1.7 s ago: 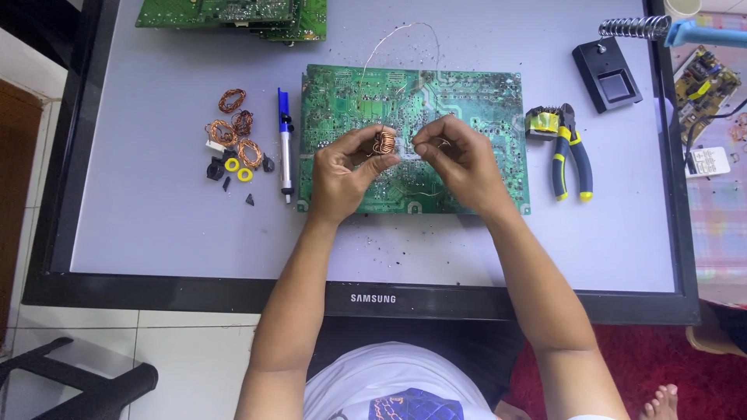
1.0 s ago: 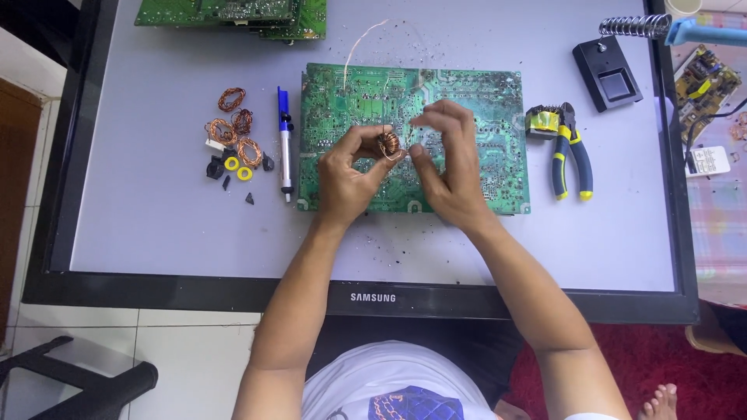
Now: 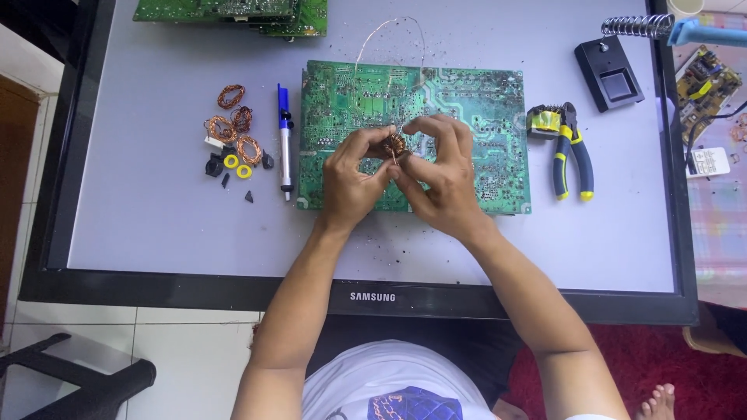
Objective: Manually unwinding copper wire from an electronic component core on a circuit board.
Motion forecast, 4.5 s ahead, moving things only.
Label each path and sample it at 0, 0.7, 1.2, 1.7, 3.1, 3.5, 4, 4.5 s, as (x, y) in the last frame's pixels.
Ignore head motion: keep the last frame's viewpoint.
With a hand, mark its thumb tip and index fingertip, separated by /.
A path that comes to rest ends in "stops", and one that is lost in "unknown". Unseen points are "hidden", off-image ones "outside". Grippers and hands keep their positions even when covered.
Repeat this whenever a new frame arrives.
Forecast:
copper-wound toroidal coil: (394, 145) (383, 139) (390, 141) (378, 135) (359, 124) (378, 135) (375, 133) (379, 142)
left hand: (410, 166)/(389, 135) (391, 151)/(381, 126) (401, 155)/(387, 129) (392, 146)/(375, 121) (380, 133)/(360, 112) (390, 142)/(373, 127) (393, 141)/(374, 120) (400, 155)/(387, 127)
right hand: (385, 168)/(406, 176) (393, 164)/(392, 162) (393, 178)/(399, 163) (382, 192)/(390, 189) (444, 164)/(475, 174) (386, 181)/(405, 158) (426, 156)/(414, 160) (425, 138)/(426, 112)

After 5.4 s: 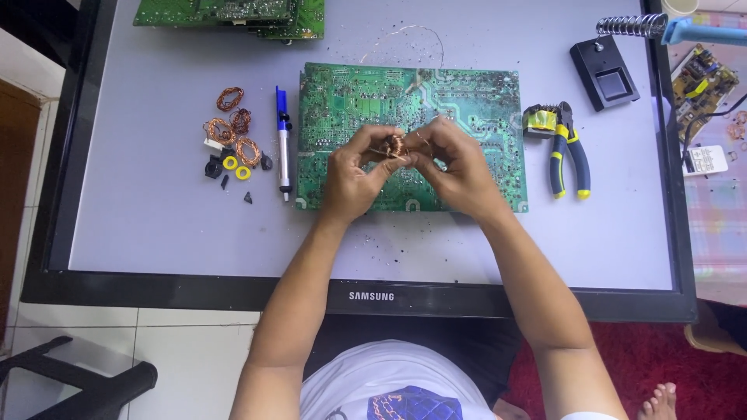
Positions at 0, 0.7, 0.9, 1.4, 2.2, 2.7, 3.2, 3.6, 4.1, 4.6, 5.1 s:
copper-wound toroidal coil: (393, 146) (391, 144) (387, 140) (393, 146) (382, 140) (394, 144) (378, 133) (373, 130) (372, 131) (374, 134) (378, 137)
left hand: (406, 160)/(399, 133) (407, 158)/(387, 138) (398, 149)/(383, 132) (400, 156)/(393, 136) (399, 149)/(384, 129) (402, 157)/(391, 137) (391, 140)/(374, 119) (389, 139)/(371, 119) (388, 138)/(371, 119) (384, 140)/(369, 124) (391, 141)/(376, 126)
right hand: (411, 157)/(404, 143) (392, 163)/(394, 147) (396, 172)/(396, 174) (385, 170)/(417, 189) (385, 189)/(403, 191) (396, 176)/(397, 179) (417, 201)/(422, 214) (521, 124)/(492, 140) (530, 101)/(517, 149) (449, 120)/(475, 146) (387, 196)/(385, 190)

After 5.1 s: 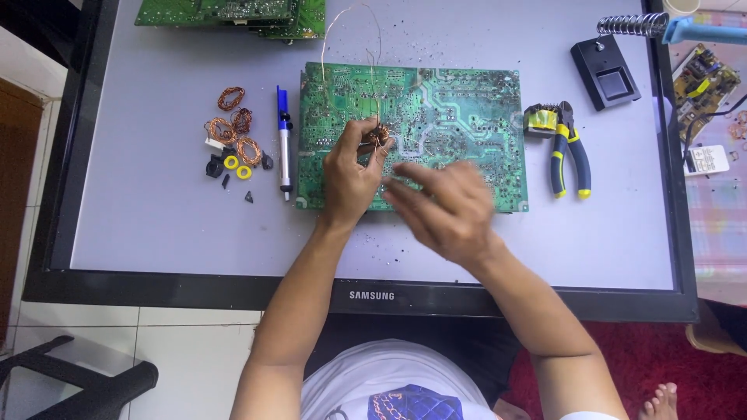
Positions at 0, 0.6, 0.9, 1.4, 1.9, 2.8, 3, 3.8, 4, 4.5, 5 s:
copper-wound toroidal coil: (378, 136) (387, 142) (392, 141) (382, 121) (399, 101) (381, 104) (383, 106) (365, 97) stops
left hand: (391, 141)/(376, 125) (393, 152)/(386, 134) (398, 151)/(390, 132) (397, 134)/(380, 110) (414, 119)/(401, 85) (394, 117)/(384, 85) (394, 121)/(387, 91) (379, 110)/(374, 81) (383, 112)/(377, 84) (380, 106)/(369, 81) (378, 110)/(379, 83)
right hand: (387, 195)/(384, 189) (391, 166)/(409, 168) (413, 145)/(409, 146) (463, 94)/(473, 105) (532, 44)/(530, 63) (468, 53)/(468, 59) (500, 31)/(500, 46) (487, 91)/(450, 73) (469, 89)/(433, 45) (383, 131)/(370, 111) (417, 101)/(414, 98)

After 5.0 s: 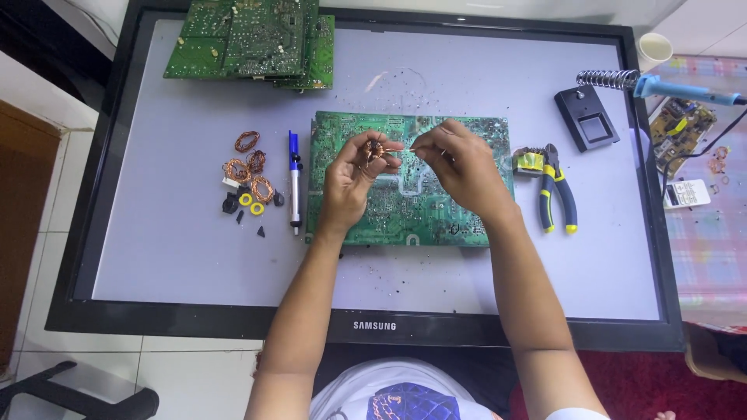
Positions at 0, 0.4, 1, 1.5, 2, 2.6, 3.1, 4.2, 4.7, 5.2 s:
copper-wound toroidal coil: (372, 149) (385, 155) (382, 155) (368, 150) (380, 153) (382, 157) (384, 158) (361, 146) (373, 152) (355, 140)
left hand: (384, 160)/(384, 136) (394, 167)/(395, 143) (395, 167)/(392, 141) (370, 156)/(377, 134) (387, 161)/(385, 137) (394, 167)/(391, 141) (399, 169)/(394, 141) (374, 152)/(370, 128) (383, 160)/(380, 136) (362, 145)/(357, 122)
right hand: (419, 150)/(416, 148) (403, 156)/(404, 151) (405, 161)/(406, 135) (406, 156)/(403, 154) (390, 160)/(393, 148) (398, 157)/(396, 156) (389, 167)/(392, 162) (427, 211)/(396, 227) (388, 176)/(383, 174) (422, 222)/(406, 212)

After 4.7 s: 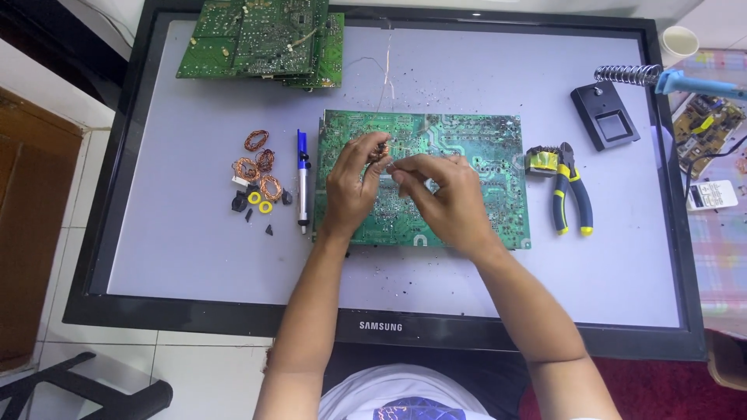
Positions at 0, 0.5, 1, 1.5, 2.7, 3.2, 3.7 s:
copper-wound toroidal coil: (378, 150) (360, 138) (386, 153) (360, 141) (372, 154) (395, 160) (391, 155)
left hand: (388, 159)/(386, 134) (367, 144)/(362, 120) (393, 162)/(393, 136) (368, 147)/(362, 124) (384, 164)/(380, 137) (402, 176)/(401, 146) (402, 168)/(399, 137)
right hand: (392, 175)/(387, 173) (426, 221)/(410, 211) (402, 172)/(396, 162) (443, 177)/(418, 172) (432, 132)/(433, 125) (401, 156)/(402, 151) (406, 153)/(399, 144)

